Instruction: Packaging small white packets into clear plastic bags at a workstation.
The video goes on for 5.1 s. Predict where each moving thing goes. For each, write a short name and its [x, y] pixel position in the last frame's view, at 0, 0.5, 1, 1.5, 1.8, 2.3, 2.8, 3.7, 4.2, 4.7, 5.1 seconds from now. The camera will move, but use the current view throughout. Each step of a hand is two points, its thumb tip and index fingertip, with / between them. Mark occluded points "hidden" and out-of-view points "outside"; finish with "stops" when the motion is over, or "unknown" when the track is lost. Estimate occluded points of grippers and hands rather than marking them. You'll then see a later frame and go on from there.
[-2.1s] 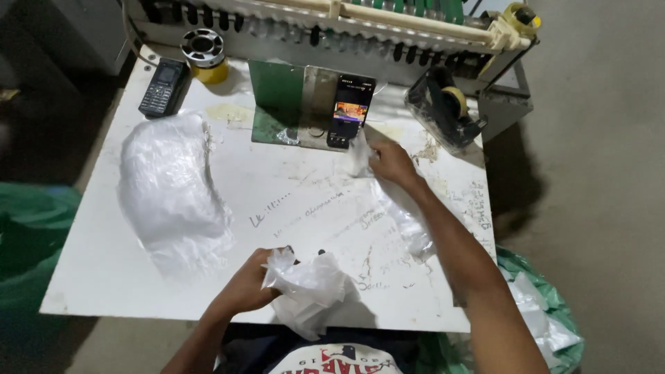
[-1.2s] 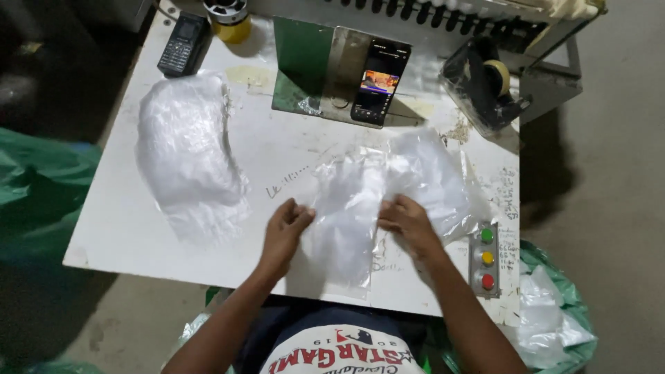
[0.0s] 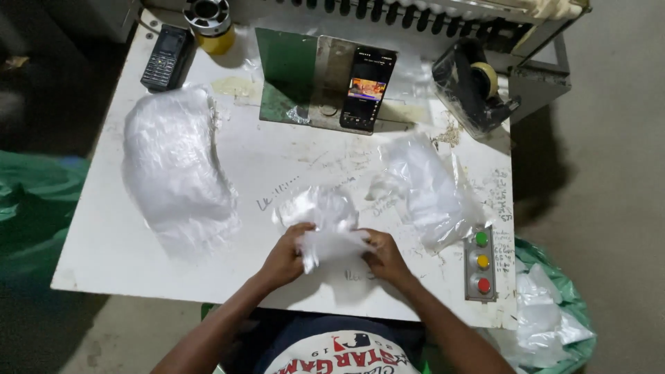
white bundle of plastic bags: [327, 231] [321, 218] [345, 234] [365, 251] [460, 228] [364, 242] [373, 234] [370, 198] [314, 208] [328, 218] [310, 216]
single clear plastic bag: hidden hidden hidden [200, 227] [329, 217] [341, 208] [355, 216] [370, 200] [314, 208] [328, 218] [310, 216]
left hand: [318, 251]/[320, 241] [286, 194]/[260, 184] [340, 223]/[341, 216] [185, 220]/[182, 222] [310, 210]/[316, 221] [315, 223]/[313, 223] [335, 234]/[330, 240] [373, 244]/[376, 243] [329, 241]/[334, 225] [322, 211]/[322, 188] [330, 248]/[335, 217]
right hand: [351, 251]/[343, 245] [332, 236]/[322, 214] [343, 240]/[356, 208] [363, 255]/[365, 234] [461, 230]/[478, 220] [362, 254]/[356, 233] [372, 249]/[375, 223] [387, 208]/[371, 207] [341, 202]/[332, 216] [339, 192]/[339, 165] [336, 172]/[322, 158]

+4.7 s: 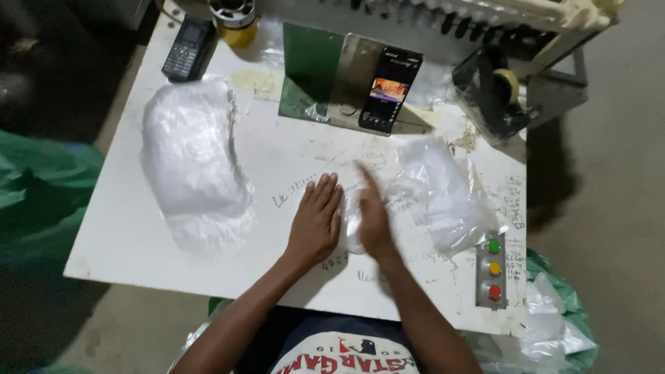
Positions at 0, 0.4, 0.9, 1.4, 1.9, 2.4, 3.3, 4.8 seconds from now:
white bundle of plastic bags: [348, 218] [327, 214] [354, 271] [351, 282] [351, 259] [354, 260] [356, 284] [344, 222]
single clear plastic bag: [348, 218] [327, 214] [354, 271] [351, 282] [351, 259] [354, 260] [356, 284] [344, 222]
left hand: [342, 211]/[343, 187] [345, 248]/[353, 217] [343, 242]/[332, 231] [348, 262]/[343, 250] [350, 243]/[321, 209] [333, 249]/[339, 236] [357, 254]/[349, 255] [363, 241]/[366, 241]
right hand: [363, 193]/[363, 166] [357, 172]/[343, 157] [382, 270]/[389, 241] [365, 252]/[359, 246] [377, 227]/[393, 197] [373, 243]/[361, 232] [364, 249]/[368, 255] [451, 193]/[440, 190]

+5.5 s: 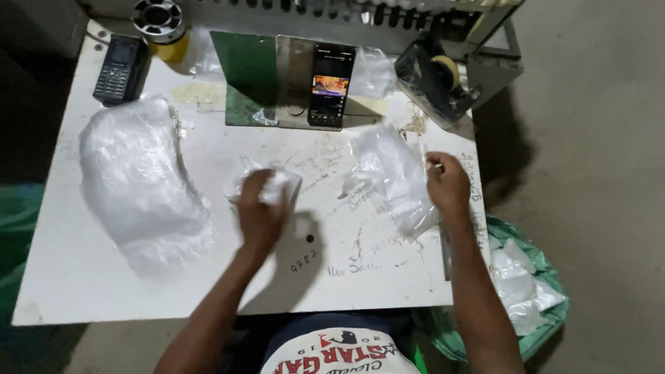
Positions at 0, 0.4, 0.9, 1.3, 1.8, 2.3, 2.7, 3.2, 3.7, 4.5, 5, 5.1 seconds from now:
white bundle of plastic bags: [393, 179] [390, 177] [390, 186] [361, 204] [345, 214] [333, 212] [347, 212] [375, 222] [403, 237] [413, 235] [397, 235] [397, 236]
single clear plastic bag: hidden hidden hidden hidden hidden hidden hidden [170, 222] [259, 213] [354, 214] [388, 216] [396, 220]
left hand: [285, 186]/[274, 172] [341, 185]/[338, 178] [310, 190]/[311, 181] [371, 202]/[344, 196] [335, 238]/[334, 226] [310, 193]/[288, 181] [342, 202]/[331, 194] [197, 222]/[189, 221] [274, 218]/[277, 207] [333, 222]/[332, 220] [364, 224]/[372, 208] [370, 231]/[385, 216]
right hand: [430, 164]/[428, 156] [390, 180]/[426, 159] [385, 190]/[393, 179] [369, 203]/[373, 196] [375, 247]/[377, 227] [347, 227]/[330, 206] [344, 226]/[349, 211] [382, 221]/[398, 221] [421, 259]/[413, 223] [413, 235]/[418, 221] [392, 251]/[392, 234] [398, 241]/[389, 229]

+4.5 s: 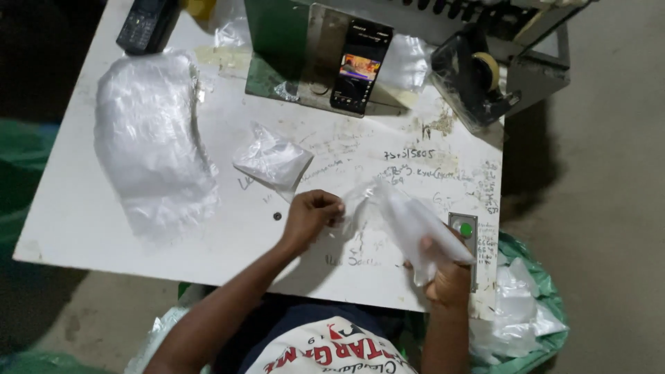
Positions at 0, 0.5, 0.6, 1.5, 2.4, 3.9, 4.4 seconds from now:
white bundle of plastic bags: [424, 234] [405, 231] [405, 232] [421, 192] [376, 225] [342, 256] [342, 267]
single clear plastic bag: [366, 203] [402, 211] [409, 216] [420, 194] [376, 225] [342, 256] [342, 267]
left hand: [342, 207]/[341, 205] [373, 214]/[385, 199] [379, 223]/[397, 210] [420, 238]/[421, 234] [378, 224]/[376, 195] [345, 228]/[348, 220] [341, 241]/[337, 240]
right hand: [423, 233]/[432, 220] [398, 246]/[401, 229] [406, 237]/[399, 224] [419, 207]/[410, 212] [464, 197]/[485, 186] [361, 226]/[356, 220] [346, 248]/[357, 245]

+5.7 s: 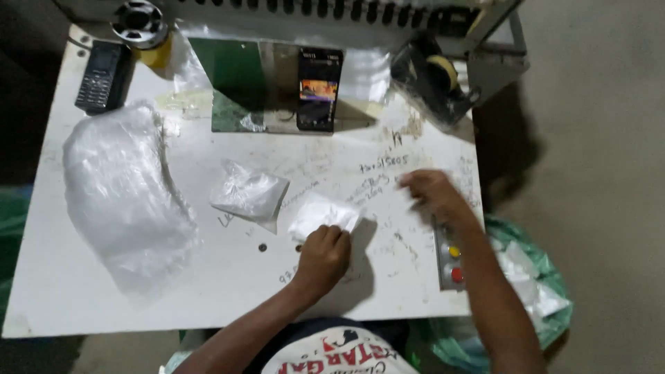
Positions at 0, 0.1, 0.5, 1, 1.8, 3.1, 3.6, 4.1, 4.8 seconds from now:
white bundle of plastic bags: [324, 217] [326, 217] [292, 168] stops
white bundle of plastic bags: hidden hidden hidden [249, 41] [254, 236] [338, 244] [347, 237] [354, 250] [364, 262]
white bundle of plastic bags: hidden hidden hidden [350, 47] [406, 175] stops
single clear plastic bag: [324, 217] [326, 217] [292, 168] stops
left hand: [342, 238]/[343, 241] [345, 236]/[346, 237] [265, 170]/[251, 153] [225, 70]/[221, 62] [239, 240]/[231, 214] [331, 241]/[314, 220] [331, 247]/[314, 230] [341, 247]/[345, 242] [136, 262]/[135, 265]
right hand: [411, 188]/[403, 189] [363, 213]/[363, 222] [375, 180]/[373, 191] [357, 68]/[365, 69] [391, 250]/[386, 184] [342, 294]/[369, 231] [350, 248]/[351, 236] [353, 257]/[365, 231] [369, 268]/[368, 249]

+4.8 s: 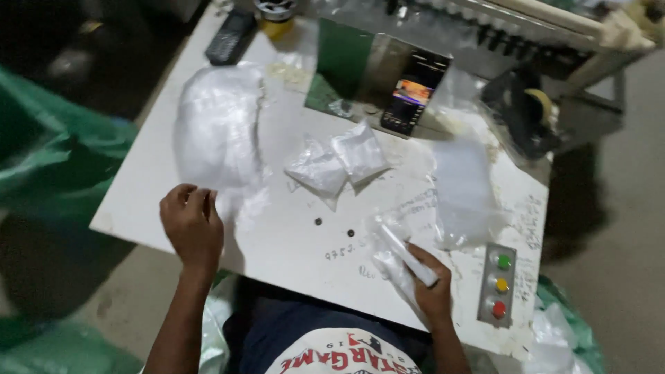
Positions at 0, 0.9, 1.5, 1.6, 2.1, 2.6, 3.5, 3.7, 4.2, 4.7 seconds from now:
white bundle of plastic bags: [403, 258] [418, 264] [434, 254] [448, 247] [406, 244] [424, 236] [429, 212] [426, 212] [367, 234] [353, 219]
single clear plastic bag: [226, 197] [396, 221] [406, 223] [418, 224] [394, 229] [423, 222] [428, 214] [425, 214] [367, 234] [353, 219]
left hand: [212, 193]/[211, 195] [367, 217]/[362, 218] [381, 234]/[380, 230] [382, 224]/[383, 214] [390, 224]/[383, 220] [398, 223]/[415, 212] [438, 258]/[441, 256] [422, 270]/[430, 266] [366, 234]/[367, 208] [343, 228]/[343, 200]
right hand: [406, 265]/[410, 246] [418, 270]/[418, 250] [417, 269]/[432, 256] [427, 274]/[445, 260] [410, 251]/[417, 245] [439, 255]/[415, 236] [441, 240]/[431, 234] [436, 231]/[424, 228] [417, 226]/[416, 217] [407, 210]/[391, 202]

